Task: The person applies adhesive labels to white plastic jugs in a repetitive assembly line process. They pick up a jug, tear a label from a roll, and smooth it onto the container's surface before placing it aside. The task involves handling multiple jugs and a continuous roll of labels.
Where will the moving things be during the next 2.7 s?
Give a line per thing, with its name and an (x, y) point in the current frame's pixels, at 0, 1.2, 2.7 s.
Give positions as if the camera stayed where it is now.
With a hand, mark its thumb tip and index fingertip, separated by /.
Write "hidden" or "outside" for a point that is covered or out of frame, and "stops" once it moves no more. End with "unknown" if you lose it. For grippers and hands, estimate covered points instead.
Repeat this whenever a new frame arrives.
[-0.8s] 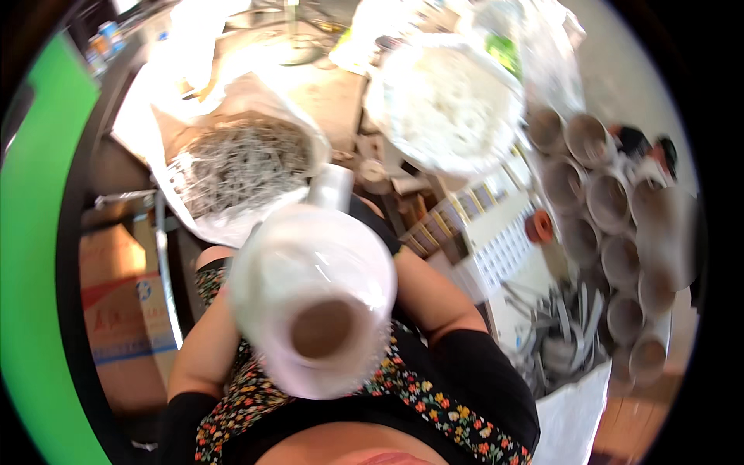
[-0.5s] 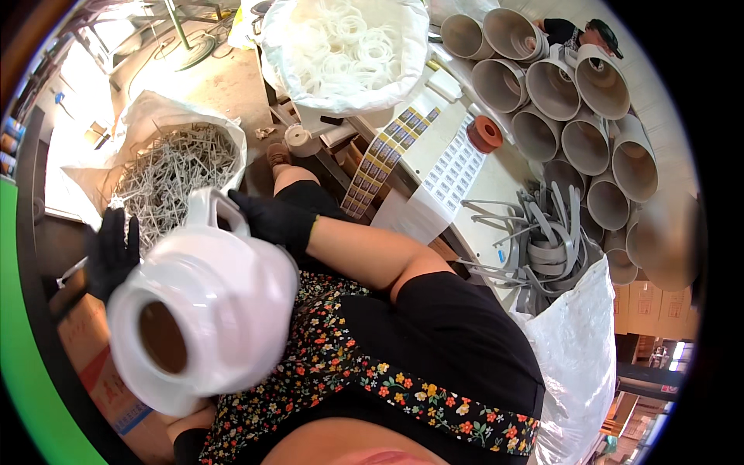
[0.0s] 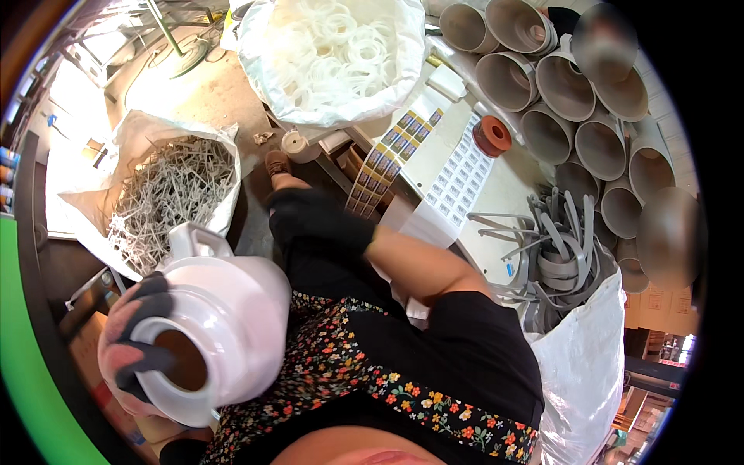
white plastic jug with handle: (207, 331) (212, 272) (164, 307)
left hand: (137, 347)/(154, 323) (131, 209)/(130, 190) (46, 314)/(46, 265)
right hand: (286, 201)/(278, 196) (423, 138)/(425, 134) (227, 243)/(225, 202)

